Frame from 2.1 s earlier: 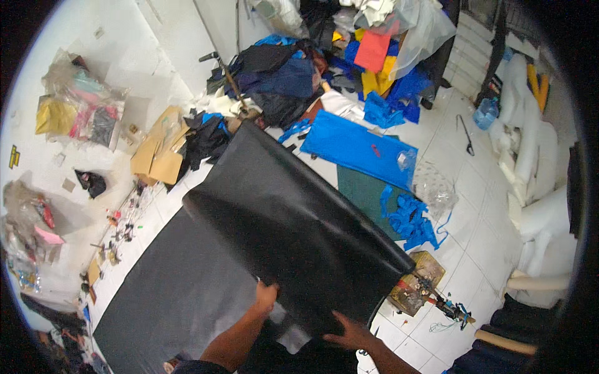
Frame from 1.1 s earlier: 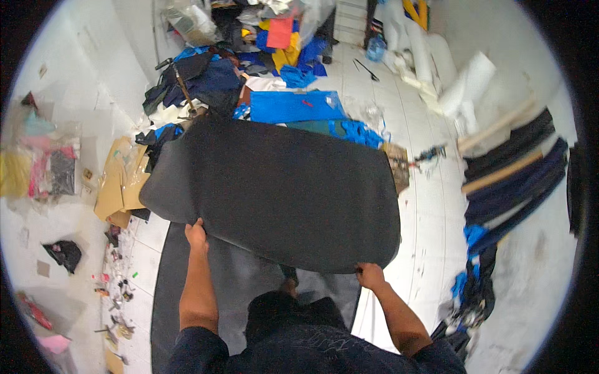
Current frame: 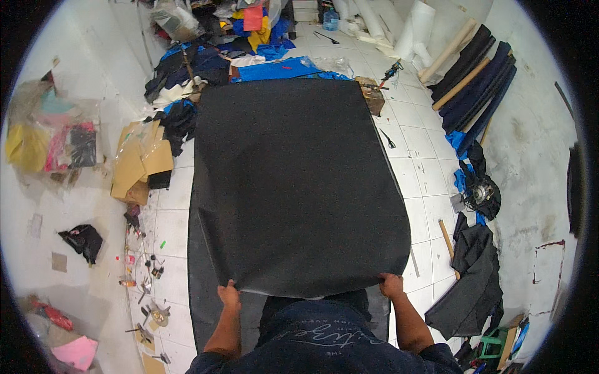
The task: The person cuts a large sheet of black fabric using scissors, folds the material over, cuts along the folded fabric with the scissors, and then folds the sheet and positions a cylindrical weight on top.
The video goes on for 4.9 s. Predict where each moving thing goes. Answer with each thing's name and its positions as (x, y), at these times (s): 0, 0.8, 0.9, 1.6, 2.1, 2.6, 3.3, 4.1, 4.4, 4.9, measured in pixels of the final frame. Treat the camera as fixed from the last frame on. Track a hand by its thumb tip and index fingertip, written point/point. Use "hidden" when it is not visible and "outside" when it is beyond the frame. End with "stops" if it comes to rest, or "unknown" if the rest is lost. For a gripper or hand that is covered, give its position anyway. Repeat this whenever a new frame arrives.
black fabric sheet on a roll: (295, 182) (310, 264) (305, 274) (307, 271) (309, 268) (304, 268) (298, 277) (312, 262) (325, 277) (323, 271)
red cylindrical can weight: (328, 317) (328, 317) (328, 317) (328, 317) (328, 317) (328, 317) (328, 318) (317, 348) stops
left hand: (231, 281)/(227, 283) (238, 349)/(228, 343) (239, 360)/(228, 354) (262, 359)/(258, 355) (260, 321)/(252, 313) (241, 309)/(239, 308) (266, 309)/(269, 311) (263, 312)/(262, 313) (247, 311)/(243, 310) (233, 317)/(228, 312)
right hand: (380, 282)/(378, 275) (385, 342)/(384, 336) (385, 351)/(383, 344) (377, 340)/(378, 333) (368, 309)/(369, 301) (371, 307)/(371, 303) (328, 321)/(334, 317) (316, 347)/(319, 341) (381, 301)/(384, 305) (383, 304)/(385, 306)

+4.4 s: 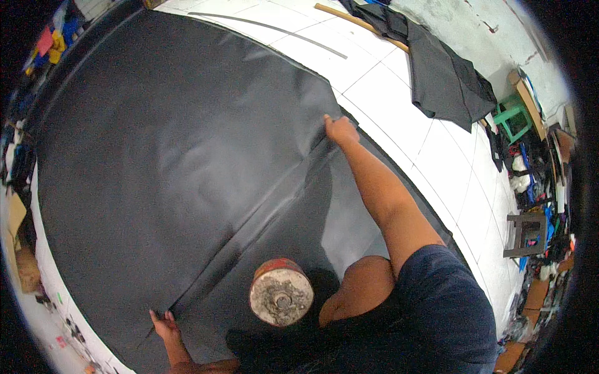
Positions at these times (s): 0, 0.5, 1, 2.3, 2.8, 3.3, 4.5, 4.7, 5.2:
black fabric sheet on a roll: (173, 150) (170, 153) (187, 151) (184, 166) (182, 167) (191, 181) (142, 216) (141, 218) (136, 214)
left hand: (150, 310)/(156, 310) (159, 329)/(151, 328) (158, 325)/(162, 325) (160, 327)/(165, 329) (158, 328)/(163, 329) (164, 325)/(168, 327) (152, 338)/(156, 346) stops
right hand: (321, 116)/(337, 125) (334, 126)/(342, 130) (348, 128)/(354, 137) (350, 132)/(356, 124) (345, 131)/(352, 125) (287, 206)/(283, 190) (287, 208)/(276, 196) stops

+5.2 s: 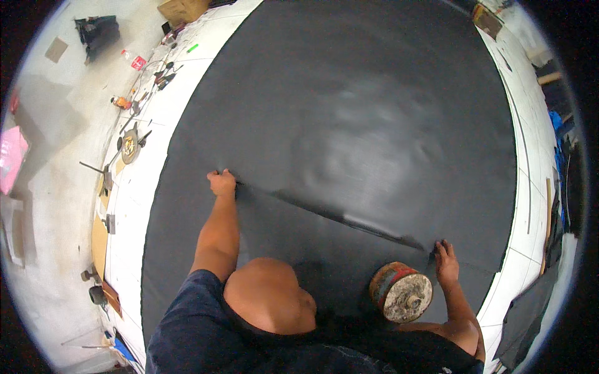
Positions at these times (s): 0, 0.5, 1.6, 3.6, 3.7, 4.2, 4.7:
black fabric sheet on a roll: (351, 108) (424, 128) (411, 136) (412, 48) stops
red cylindrical can weight: (402, 292) (402, 292) (418, 278) hidden (477, 206) stops
left hand: (225, 170)/(212, 172) (303, 201)/(306, 180) (319, 211)/(331, 192) unknown
right hand: (438, 256)/(438, 243) (427, 257)/(434, 240) (422, 276)/(432, 279) unknown

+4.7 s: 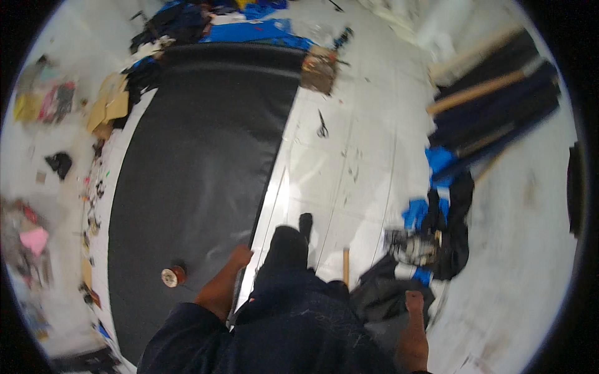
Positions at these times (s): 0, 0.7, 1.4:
left hand: (253, 252)/(248, 249) (285, 158)/(281, 162) (347, 172)/(354, 175)
right hand: (408, 290)/(408, 295) (342, 147)/(341, 144) (353, 135)/(351, 144)

